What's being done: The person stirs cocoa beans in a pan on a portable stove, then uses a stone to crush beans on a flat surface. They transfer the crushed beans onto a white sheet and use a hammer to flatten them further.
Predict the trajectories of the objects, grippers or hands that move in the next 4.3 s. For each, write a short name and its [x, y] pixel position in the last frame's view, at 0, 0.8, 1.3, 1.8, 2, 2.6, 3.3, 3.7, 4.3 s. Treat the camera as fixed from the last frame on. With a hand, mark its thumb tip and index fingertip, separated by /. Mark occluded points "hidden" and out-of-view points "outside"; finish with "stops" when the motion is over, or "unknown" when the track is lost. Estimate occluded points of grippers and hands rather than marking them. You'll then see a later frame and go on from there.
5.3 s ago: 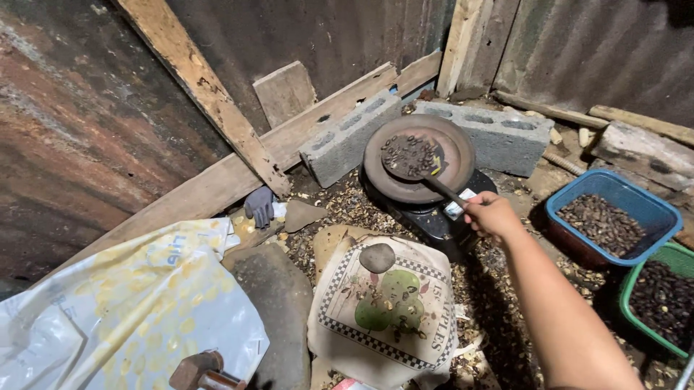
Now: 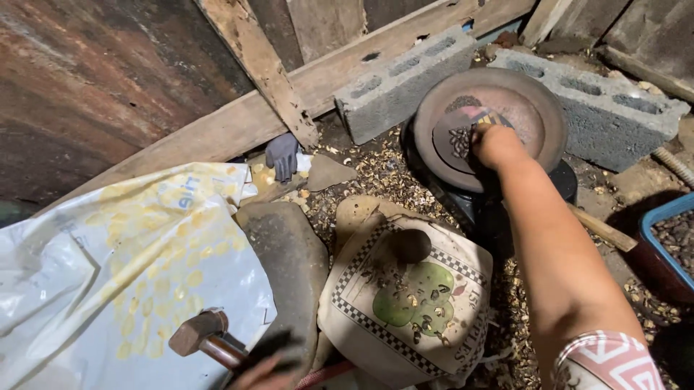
rounded grey stone: [410, 246] [410, 246] [424, 265] [417, 271] [412, 268] [405, 265] [397, 261] [377, 269] [379, 267]
left hand: outside/[308, 360] [397, 278]/[395, 276] [402, 280]/[400, 273] [391, 279]/[391, 267] [396, 278]/[393, 269] [386, 276]/[383, 270] [376, 276]/[373, 267] [375, 281]/[369, 263] [379, 279]/[373, 269]
right hand: [477, 146]/[477, 139] [420, 262]/[419, 245] [426, 276]/[430, 249] [418, 280]/[427, 259] [418, 281]/[423, 258] [409, 275]/[412, 253] [403, 272]/[404, 249] [385, 281]/[382, 255] [389, 280]/[385, 255]

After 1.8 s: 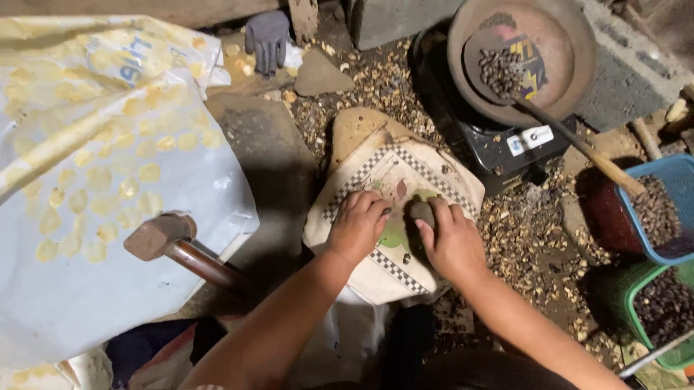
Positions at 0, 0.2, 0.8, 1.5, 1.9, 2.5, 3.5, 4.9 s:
rounded grey stone: [421, 212] [415, 208] [409, 204] [402, 198] [384, 203] [387, 200] [381, 197] [416, 169]
left hand: [386, 217]/[388, 204] [390, 217]/[390, 207] [381, 213]/[379, 206] [371, 211]/[371, 201] [369, 217]/[367, 196] [372, 215]/[368, 203] [357, 215]/[355, 202] [358, 231]/[346, 199]
right hand: [416, 222]/[429, 202] [416, 223]/[423, 200] [408, 216]/[414, 193] [401, 212]/[406, 187] [384, 218]/[385, 189] [389, 217]/[389, 189] [381, 210]/[382, 182] [406, 200]/[401, 168]

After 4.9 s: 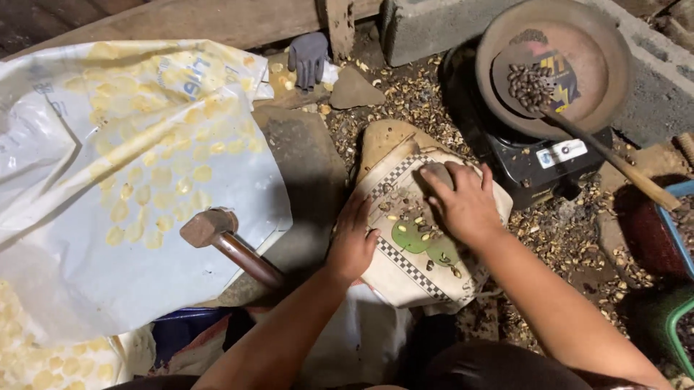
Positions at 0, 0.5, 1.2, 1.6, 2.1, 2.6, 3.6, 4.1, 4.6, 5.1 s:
heavy metal hammer: [224, 241] [224, 241] [224, 241] [224, 241] [223, 228] [259, 181] [218, 143] [224, 161] [201, 152] [230, 172]
left hand: [379, 233]/[369, 202] [367, 203]/[376, 209] [363, 214]/[370, 223] [272, 154]/[290, 147] [166, 203]/[166, 192] [222, 176]/[221, 162] [204, 180]/[202, 165] [160, 202]/[142, 187] [207, 195]/[201, 189] [152, 205]/[141, 194]
right hand: [426, 204]/[421, 174] [420, 237]/[428, 232] [398, 230]/[398, 221] [347, 217]/[336, 193] [235, 241]/[255, 226] [264, 196]/[288, 187] [225, 160]/[254, 148] [230, 171]/[258, 158] [212, 164]/[241, 154] [239, 187]/[267, 176]

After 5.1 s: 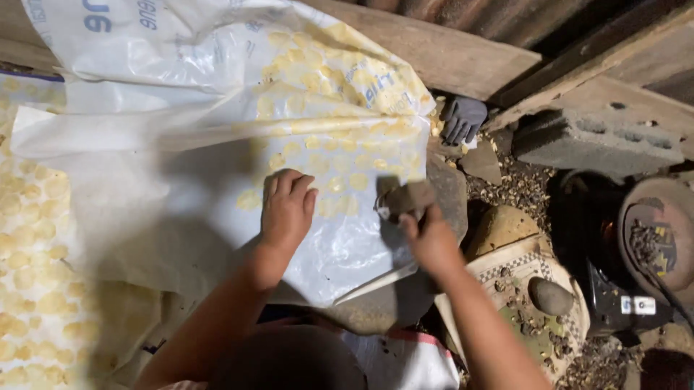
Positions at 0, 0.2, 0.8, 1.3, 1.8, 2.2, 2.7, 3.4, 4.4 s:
slotted spatula with wooden handle: [657, 280] [657, 280] [657, 280] [657, 280] [657, 280] [657, 280] [657, 280] [657, 280] outside
heavy metal hammer: [412, 208] [433, 201] [384, 218] [382, 206] [408, 206] [381, 240] [380, 227] [351, 241] [402, 299]
left hand: [318, 192]/[318, 179] [314, 188]/[315, 181] [338, 201]/[339, 186] [303, 199]/[298, 187] [354, 231]/[353, 225] [329, 223]/[327, 206] [329, 221]/[324, 199] [307, 225]/[305, 193] [341, 176]/[349, 144]
right hand: [402, 221]/[424, 223] [410, 218]/[433, 225] [384, 229]/[402, 224] [375, 214]/[396, 216] [395, 219]/[419, 219] [373, 252]/[396, 249] [373, 234]/[396, 234] [339, 257]/[360, 251] outside

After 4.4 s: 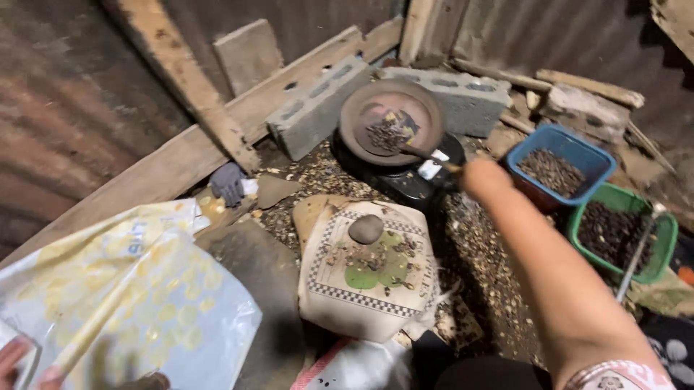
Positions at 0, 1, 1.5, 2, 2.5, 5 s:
slotted spatula with wooden handle: [412, 151] [394, 155] [391, 147] [414, 122] [395, 117] [615, 263]
wire mesh strainer: [640, 249] [477, 199] [277, 173] [321, 138] [358, 148] [367, 156]
left hand: [56, 358]/[24, 341] [441, 243]/[428, 232] [322, 218]/[327, 216] [322, 199]/[331, 202] [350, 194]/[359, 200] unknown
right hand: [473, 180]/[476, 180] [474, 206]/[473, 213] [403, 183]/[407, 172] [431, 165]/[430, 160] [417, 176]/[416, 157] [596, 295]/[600, 292]

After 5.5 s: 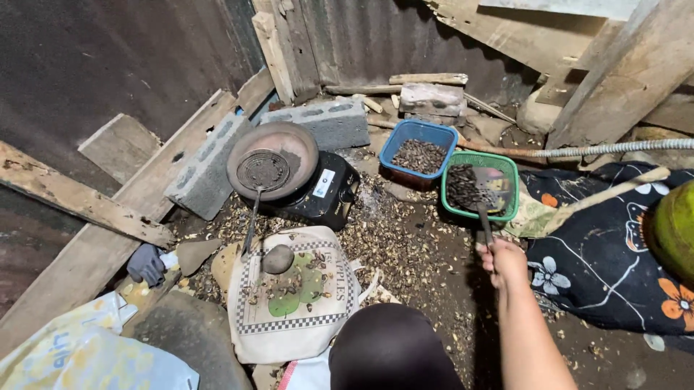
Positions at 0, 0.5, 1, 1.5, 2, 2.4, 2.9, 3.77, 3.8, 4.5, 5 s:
slotted spatula with wooden handle: [483, 211] [481, 211] [473, 190] [334, 154] [277, 153] [288, 148] [284, 155] [279, 137] [281, 139] [275, 145] [275, 145]
wire mesh strainer: [258, 195] [258, 195] [250, 195] [241, 196] [208, 166] [209, 173] [206, 180] [201, 181] [201, 181] [190, 166] [189, 175]
right hand: [492, 243]/[486, 240] [495, 251]/[494, 244] [502, 239]/[500, 230] [369, 184]/[370, 176] [306, 179]/[304, 170] [318, 174]/[316, 167] [312, 172]/[315, 168] [302, 172]/[304, 164] [302, 172]/[305, 165] [252, 164]/[251, 159] [245, 148]/[252, 146]

